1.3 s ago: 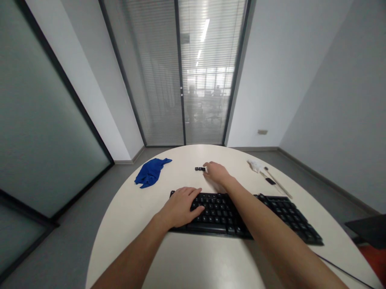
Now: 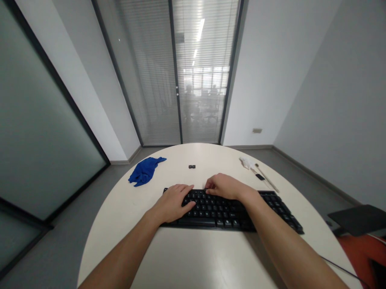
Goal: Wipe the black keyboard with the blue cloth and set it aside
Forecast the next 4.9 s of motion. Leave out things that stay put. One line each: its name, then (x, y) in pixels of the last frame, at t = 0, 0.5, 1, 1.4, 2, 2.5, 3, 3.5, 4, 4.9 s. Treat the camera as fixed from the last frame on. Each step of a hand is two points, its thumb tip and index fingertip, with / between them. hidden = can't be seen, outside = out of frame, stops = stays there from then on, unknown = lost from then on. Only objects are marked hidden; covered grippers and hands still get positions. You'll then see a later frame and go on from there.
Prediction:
black keycap: (194, 166) (194, 166) (194, 166) (194, 166) (194, 166) (193, 167) (201, 179) (201, 189) (201, 191) hidden
left hand: (194, 203)/(195, 187) (195, 203)/(196, 187) (194, 203)/(195, 187) (194, 203)/(195, 187) (194, 203)/(195, 187) (194, 203)/(195, 187) (194, 203)/(195, 187) (194, 203)/(195, 188) (194, 202)/(195, 187) (188, 175)/(187, 166)
right hand: (208, 192)/(206, 191) (205, 189)/(203, 186) (203, 191)/(206, 195) (204, 191)/(205, 194) (199, 176)/(199, 165) (195, 168)/(195, 166) (202, 180)/(201, 180) (202, 189)/(202, 190) (202, 191)/(202, 191) (203, 193)/(203, 193)

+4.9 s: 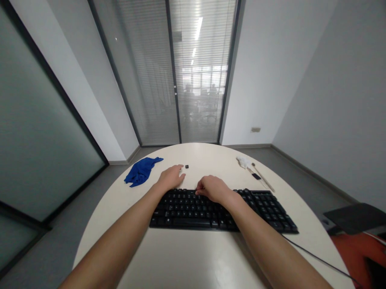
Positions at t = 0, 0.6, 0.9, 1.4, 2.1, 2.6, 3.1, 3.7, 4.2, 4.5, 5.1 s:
blue cloth: (141, 171) (141, 171) (141, 171) (141, 171) (141, 171) (141, 171) (141, 171) (149, 169) (156, 169) (163, 169) (196, 181)
black keycap: (187, 166) (186, 166) (185, 171) (189, 187) hidden hidden hidden hidden hidden hidden hidden
left hand: (184, 175)/(184, 166) (187, 168)/(187, 167) (185, 173)/(186, 172) (189, 188)/(191, 187) (191, 192)/(193, 192) (192, 195)/(197, 190) (153, 174)/(151, 164) (153, 177)/(149, 181) (147, 178)/(150, 173) (153, 172)/(158, 167) (188, 183)/(191, 178)
right hand: (198, 193)/(199, 192) (200, 191)/(199, 194) (200, 191)/(197, 193) (199, 194)/(196, 193) (200, 203)/(192, 190) (197, 206)/(192, 194) (199, 205)/(192, 193) (199, 204)/(193, 190) (199, 204)/(193, 190) (199, 201)/(195, 184) (195, 195)/(199, 171)

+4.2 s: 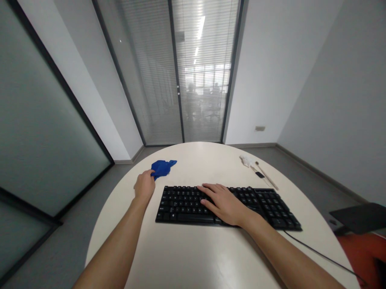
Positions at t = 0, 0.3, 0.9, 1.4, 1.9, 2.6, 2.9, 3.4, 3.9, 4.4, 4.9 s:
blue cloth: (161, 168) (167, 168) (200, 178) (209, 182) (199, 195) (195, 201) (194, 198) stops
left hand: (152, 176)/(155, 171) (159, 170)/(163, 165) (192, 180)/(195, 175) (182, 174)/(183, 167) (172, 183)/(172, 183) (172, 187)/(173, 187) (173, 188)/(175, 185) (176, 199)/(175, 181) (176, 201)/(176, 182) (175, 200)/(176, 181) (171, 204)/(173, 201)
right hand: (203, 201)/(197, 188) (203, 198)/(199, 182) (199, 191)/(203, 169) (213, 186)/(211, 175) (196, 208)/(191, 187) (194, 216)/(179, 203) (189, 210)/(179, 197) (192, 206)/(183, 192) stops

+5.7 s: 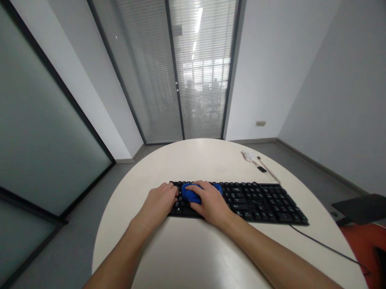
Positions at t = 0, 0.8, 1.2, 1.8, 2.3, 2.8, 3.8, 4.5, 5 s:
left hand: (174, 198)/(176, 197) (177, 201)/(176, 205) (176, 198)/(179, 198) (174, 196)/(175, 196) (175, 198)/(177, 199) (176, 198)/(177, 202) (177, 201)/(182, 201) (178, 199)/(182, 197) (177, 209)/(174, 181)

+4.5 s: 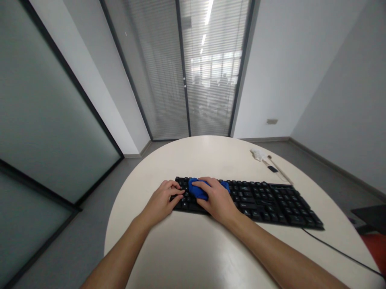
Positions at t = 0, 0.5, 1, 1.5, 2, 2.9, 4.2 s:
blue cloth: (206, 189) (206, 190) (195, 189) (211, 188) (195, 179) (201, 186) (222, 186)
left hand: (183, 195)/(187, 193) (183, 205)/(180, 178) unknown
right hand: (201, 198)/(192, 184) (201, 201)/(191, 187) (191, 204)/(181, 194) (206, 194)/(198, 184) (181, 184)/(176, 177) (196, 194)/(190, 181) (222, 191)/(213, 180)

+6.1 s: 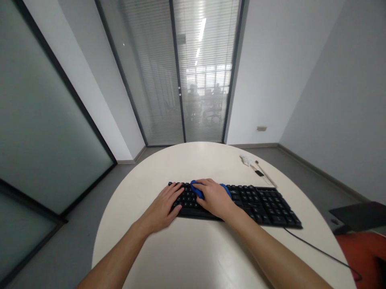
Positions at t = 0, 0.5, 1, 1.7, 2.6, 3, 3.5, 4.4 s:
black keyboard: (227, 204) (227, 204) (214, 204) (210, 206) stops
blue cloth: (209, 191) (231, 188) (217, 193) (206, 208) (228, 192) (222, 199) (256, 203) (268, 217)
left hand: (180, 206)/(186, 189) (179, 204)/(187, 191) (164, 202)/(176, 189) (181, 202)/(185, 188) (181, 202)/(185, 189) (181, 202)/(185, 188) (181, 202)/(186, 188) (183, 205)/(186, 188)
right hand: (198, 196)/(192, 185) (228, 190)/(222, 182) (212, 198)/(207, 186) (204, 225)/(194, 218) (223, 195)/(214, 184) (213, 212)/(199, 197) (250, 197)/(239, 188) (260, 223)/(248, 214)

